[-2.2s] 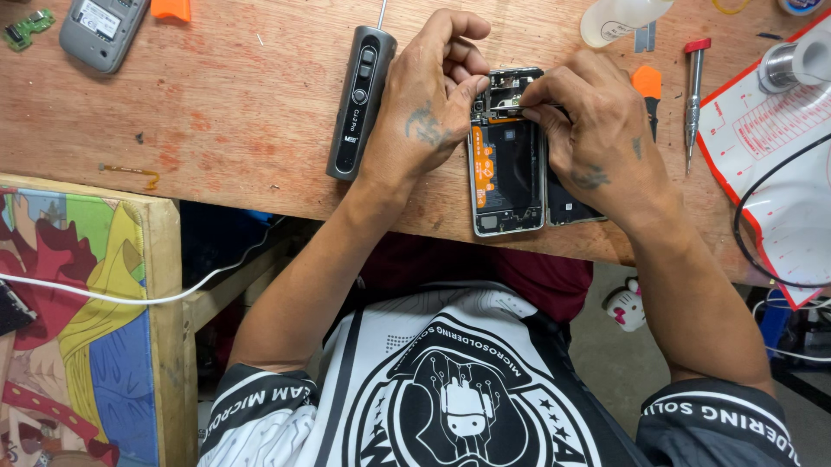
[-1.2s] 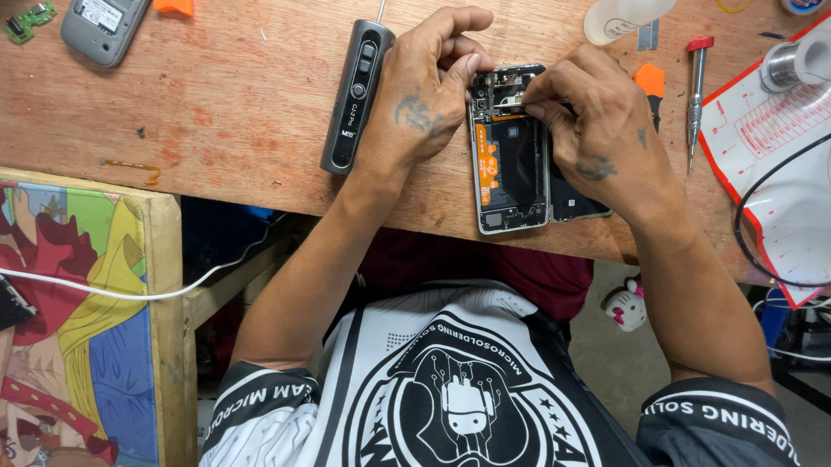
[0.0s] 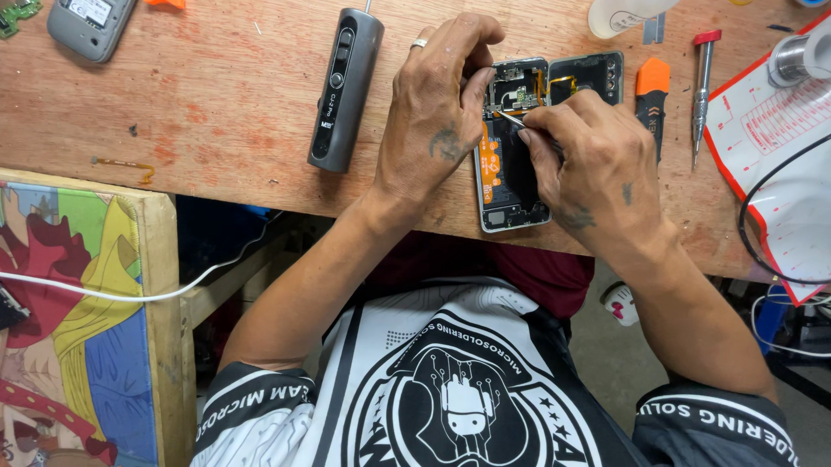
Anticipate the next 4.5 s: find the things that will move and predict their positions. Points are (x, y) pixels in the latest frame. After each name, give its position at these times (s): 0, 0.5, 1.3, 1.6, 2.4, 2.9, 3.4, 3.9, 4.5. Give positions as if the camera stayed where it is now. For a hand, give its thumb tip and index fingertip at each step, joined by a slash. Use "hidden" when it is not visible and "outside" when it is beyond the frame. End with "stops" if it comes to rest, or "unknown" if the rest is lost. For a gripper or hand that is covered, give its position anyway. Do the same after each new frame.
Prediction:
metal tweezers: (519, 123) (522, 123) (520, 123) (523, 119) (520, 123) (520, 123) (537, 105) (543, 59) (558, 58)
left hand: (488, 67)/(499, 37) (489, 69)/(495, 42) (490, 71)/(496, 48) (491, 71)/(495, 52) (489, 70)/(493, 55) (487, 68)/(495, 54) (487, 68)/(494, 55) (503, 123)/(499, 43) (525, 187)/(493, 48)
right hand: (525, 134)/(534, 126) (528, 133)/(533, 125) (526, 134)/(530, 126) (528, 127)/(535, 123) (524, 134)/(529, 126) (524, 132)/(531, 128) (534, 111)/(546, 103) (519, 79)/(528, 70) (526, 86)/(534, 74)

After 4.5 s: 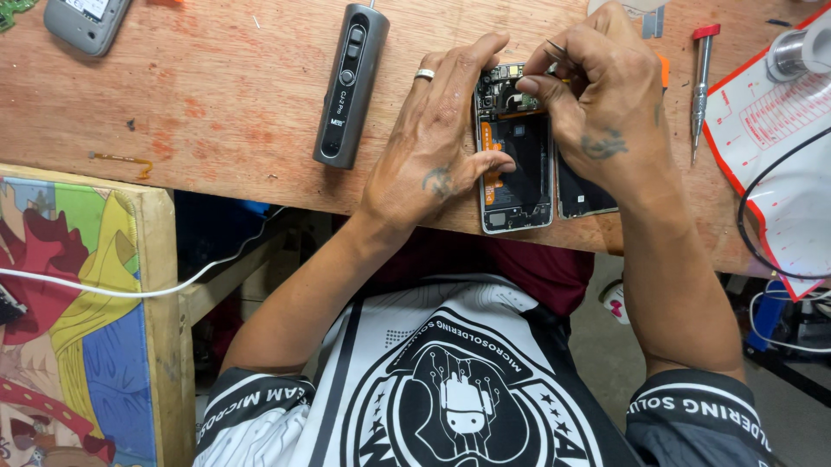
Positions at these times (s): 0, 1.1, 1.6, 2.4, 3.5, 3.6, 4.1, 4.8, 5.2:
metal tweezers: (562, 54) (585, 61) (612, 59) (615, 48) (616, 102) (590, 103) (561, 123) (567, 120) (570, 114)
black phone bracket frame with flex strip: (517, 91) (517, 90) (524, 88) (530, 70) (526, 64) (525, 62) (518, 62) (532, 61) (532, 61)
left hand: (528, 185)/(497, 44) (525, 186)/(495, 45) (525, 189)/(494, 45) (511, 66)/(497, 83) (498, 60)/(485, 89) (498, 57)/(486, 84) (498, 57)/(478, 74) (538, 140)/(485, 60) (541, 143)/(487, 61)
right hand: (530, 82)/(538, 71) (531, 90)/(551, 80) (554, 86)/(575, 80) (569, 56)/(574, 50) (598, 103)/(604, 72) (594, 118)/(594, 82) (573, 134)/(575, 126) (575, 129)/(577, 121) (580, 122)/(585, 113)

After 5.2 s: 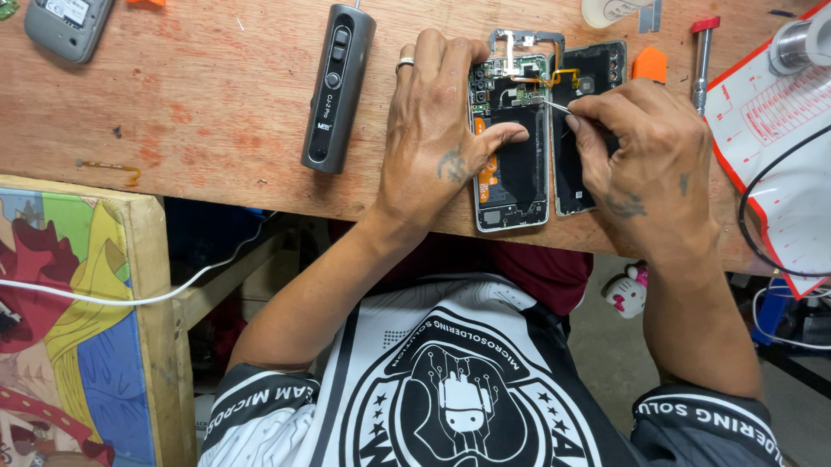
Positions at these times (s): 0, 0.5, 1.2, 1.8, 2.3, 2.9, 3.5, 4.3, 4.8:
metal tweezers: (566, 110) (567, 102) (567, 98) (569, 99) (572, 99) (604, 99) (650, 88) (679, 70) (670, 86)
black phone bracket frame with flex strip: (527, 56) (527, 56) (527, 56) (527, 56) (527, 56) (527, 56) (527, 56) (527, 56) (547, 49)
left hand: (537, 141)/(481, 58) (540, 142)/(481, 60) (537, 142)/(481, 60) (536, 139)/(481, 57) (538, 141)/(482, 56) (535, 140)/(482, 57) (541, 142)/(485, 56) (530, 124)/(480, 56) (521, 73)/outside
right hand: (576, 118)/(582, 109) (580, 110)/(583, 104) (579, 104)/(582, 101) (582, 105)/(578, 96) (587, 105)/(583, 96) (578, 93)/(576, 94) (657, 31)/(629, 87) (643, 37)/(625, 65) (614, 74)/(619, 64)

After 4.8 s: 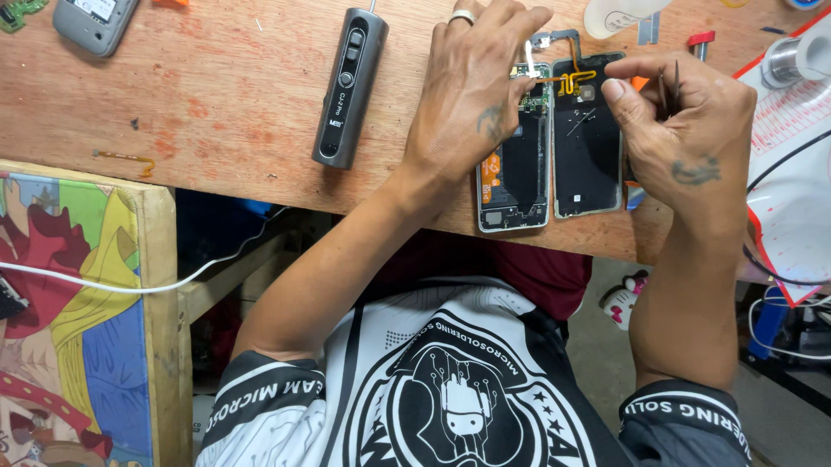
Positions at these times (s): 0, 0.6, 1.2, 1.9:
metal tweezers: (669, 93) (645, 117) (653, 100) (624, 92)
black phone bracket frame with flex strip: (551, 54) (579, 50) (575, 47) (584, 53)
left hand: (525, 80)/(546, 10) (540, 84)/(543, 10) (543, 80)/(537, 20) (548, 94)/(548, 33)
right hand: (615, 81)/(620, 72) (571, 99)/(595, 68) (600, 82)/(618, 64) (588, 83)/(598, 75)

